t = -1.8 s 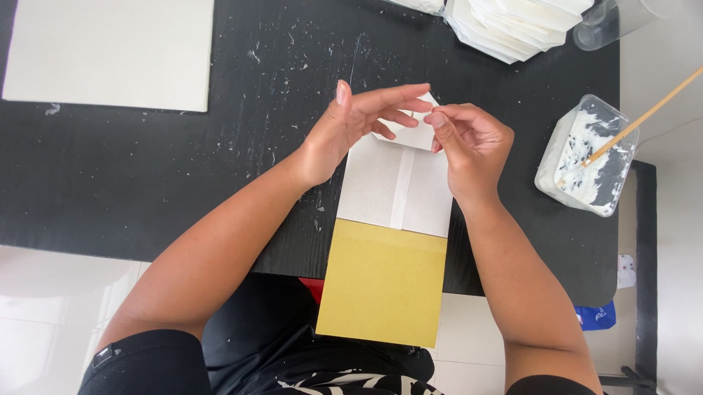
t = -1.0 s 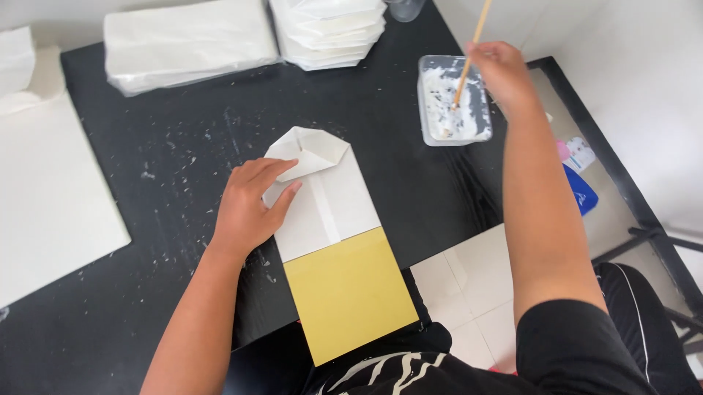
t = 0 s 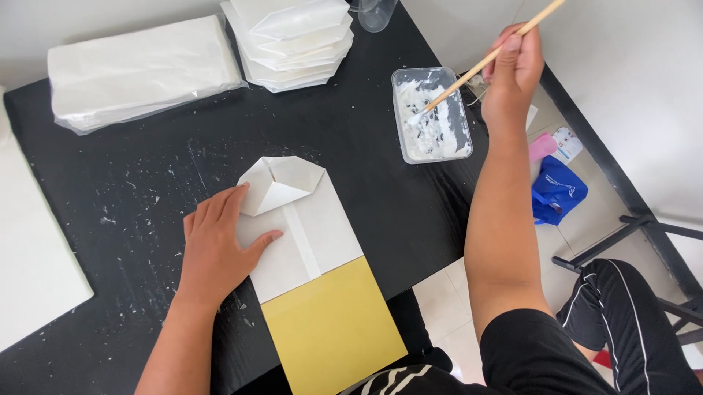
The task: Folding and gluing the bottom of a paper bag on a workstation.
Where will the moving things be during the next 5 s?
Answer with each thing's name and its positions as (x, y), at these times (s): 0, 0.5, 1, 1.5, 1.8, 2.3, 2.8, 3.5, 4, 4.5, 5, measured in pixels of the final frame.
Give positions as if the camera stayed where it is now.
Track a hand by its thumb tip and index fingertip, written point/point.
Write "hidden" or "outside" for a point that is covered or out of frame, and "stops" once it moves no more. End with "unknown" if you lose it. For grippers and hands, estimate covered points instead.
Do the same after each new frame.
white paper bag with yellow card insert: (316, 276) (308, 266) (302, 263) (301, 261) (301, 262) (293, 262) (298, 262) stops
wooden glue brush: (489, 58) (480, 58) (475, 54) (500, 43) (535, 46) (404, 70) (325, 117) (301, 133) (307, 137) (310, 138) (314, 140)
left hand: (276, 234)/(246, 189) (270, 225)/(249, 185) (265, 223)/(247, 181) (266, 223)/(248, 182) (265, 222)/(246, 176) (282, 220)/(277, 191) (302, 234)/(286, 210) (310, 243)/(298, 211) (309, 245)/(298, 213) (318, 250)/(298, 216) (308, 247)/(294, 247)
right hand: (515, 36)/(497, 47) (498, 45)/(483, 55) (484, 45)/(472, 59) (503, 43)/(489, 57) (562, 32)/(540, 47) (459, 43)/(447, 57) (366, 106)/(362, 117) (339, 126)/(336, 137) (343, 135)/(341, 144) (345, 138)/(347, 143) (345, 144)/(345, 148)

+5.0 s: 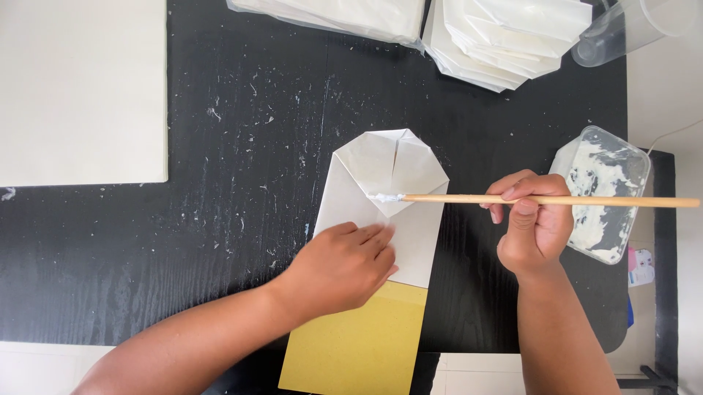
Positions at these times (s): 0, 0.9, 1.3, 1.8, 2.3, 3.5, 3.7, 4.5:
wooden glue brush: (535, 200) (544, 214) (544, 212) (544, 210) (537, 218) (559, 183) (543, 183) (550, 183)
left hand: (396, 267)/(379, 256) (344, 192)/(381, 197) (343, 192)/(380, 198) (337, 194)/(375, 177) (341, 201)/(373, 198) (343, 189)/(380, 201) (344, 189)/(381, 201) (340, 204)/(374, 202)
right hand: (523, 198)/(510, 197) (528, 216)/(513, 211) (524, 216)/(509, 211) (545, 214)/(516, 209) (527, 221)/(500, 219) (563, 167)/(552, 183) (529, 171)/(519, 187) (538, 171)/(520, 185)

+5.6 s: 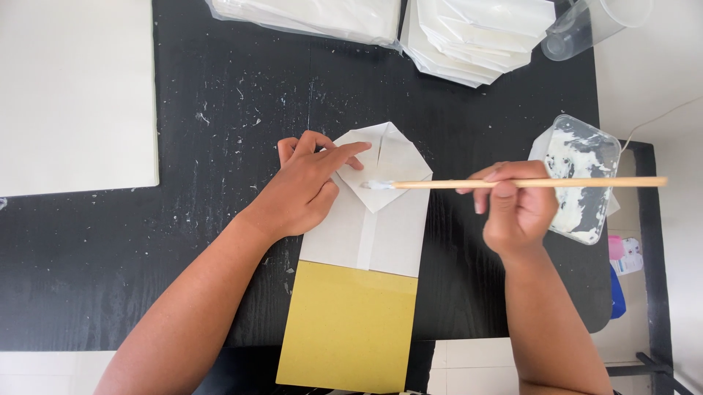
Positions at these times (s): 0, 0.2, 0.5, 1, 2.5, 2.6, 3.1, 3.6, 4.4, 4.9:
wooden glue brush: (514, 183) (490, 185) (520, 185) (524, 149) (632, 134) (645, 136) (637, 139) stops
left hand: (323, 188)/(364, 153) (323, 188)/(365, 156) (326, 196)/(366, 182) (328, 200)/(366, 196) (350, 201)/(372, 177) (355, 199)/(375, 174) (355, 192)/(366, 167) (355, 178)/(364, 155) (347, 193)/(353, 181) (373, 200)/(370, 170)
right hand: (509, 180)/(491, 181) (483, 184)/(467, 185) (516, 189)/(495, 189) (527, 148)/(510, 158) (675, 133)/(642, 146) outside (396, 208)/(389, 168) (393, 183)/(389, 153) (393, 192)/(385, 179) (402, 199)/(401, 190)

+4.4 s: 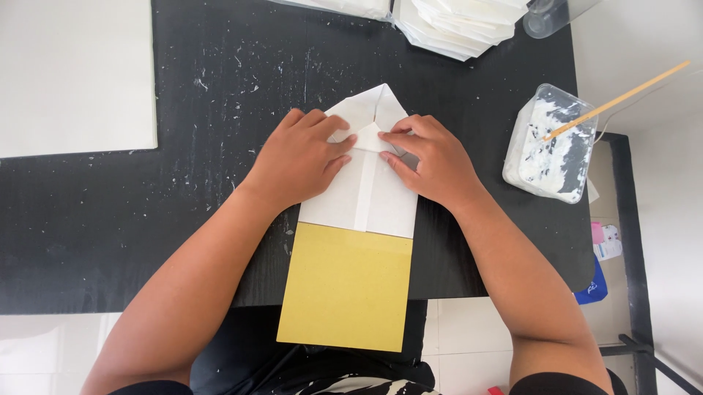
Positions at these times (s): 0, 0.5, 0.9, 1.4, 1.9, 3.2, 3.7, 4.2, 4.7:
white paper bag with yellow card insert: (356, 222) (357, 221) (356, 221) (357, 220) (368, 211) (349, 218) (341, 229) stops
left hand: (346, 156)/(350, 147) (370, 162)/(367, 134) (349, 159)/(349, 144) (360, 157)/(360, 136) (340, 135)/(355, 110) (339, 140)/(342, 128) (369, 166)/(372, 156) (359, 152)/(357, 153) (356, 148)/(354, 147)
right hand: (389, 154)/(382, 142) (398, 161)/(396, 153) (402, 161)/(403, 150) (385, 164)/(370, 130) (397, 139)/(375, 117) (381, 136)/(371, 108) (368, 145)/(375, 131) (364, 143)/(371, 137) (359, 145)/(377, 136)

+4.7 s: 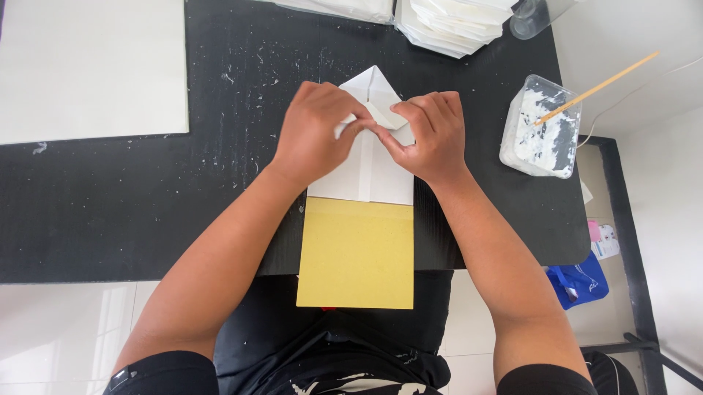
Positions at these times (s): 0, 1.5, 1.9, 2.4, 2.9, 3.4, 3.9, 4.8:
white paper bag with yellow card insert: (360, 194) (358, 192) (358, 192) (358, 192) (358, 192) (358, 192) (361, 192) (379, 192)
left hand: (371, 121)/(370, 120) (361, 112)/(368, 106) (344, 96)/(354, 107) (310, 65)/(302, 75) (119, 19)/(135, 4) (348, 124)/(348, 105) (346, 132)/(345, 113) (353, 132)/(358, 113)
right hand: (373, 121)/(390, 108) (401, 133)/(395, 78) (401, 146)/(386, 81) (426, 130)/(406, 68) (397, 108)/(394, 91) (385, 121)/(369, 107) (390, 134)/(381, 118) (629, 79)/(620, 93)

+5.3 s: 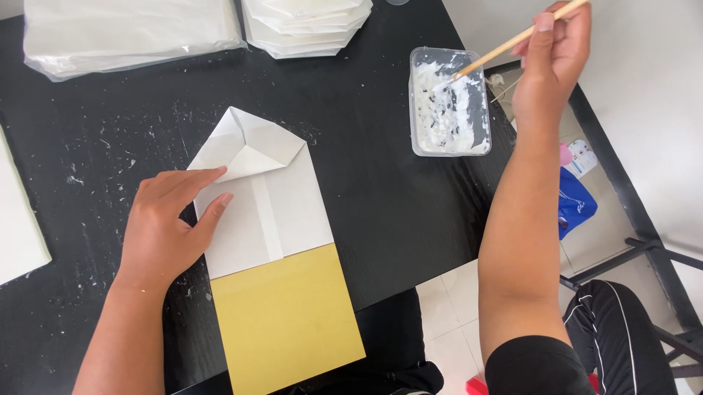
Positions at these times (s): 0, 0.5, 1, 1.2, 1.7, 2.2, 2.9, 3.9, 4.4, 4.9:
white paper bag with yellow card insert: (274, 256) (272, 256) (270, 257) (270, 257) (267, 259) (272, 275) (268, 285) stops
wooden glue brush: (516, 41) (494, 44) (514, 39) (528, 34) (561, 31) (535, 33) (383, 96) (325, 127) (324, 121) (332, 111)
left hand: (223, 198)/(221, 174) (229, 200)/(220, 165) (233, 206)/(221, 161) (233, 206)/(213, 159) (238, 216)/(212, 159) (257, 227)/(223, 155) (300, 219)/(268, 163) (292, 234)/(275, 190) stops
right hand: (549, 15)/(540, 24) (523, 23)/(513, 27) (536, 22)/(527, 23) (548, 18)/(540, 21) (584, 23)/(565, 34) (562, 28)/(552, 30) (389, 93)/(396, 89) (309, 131)/(319, 126) (308, 123)/(319, 119) (320, 111)/(327, 108)

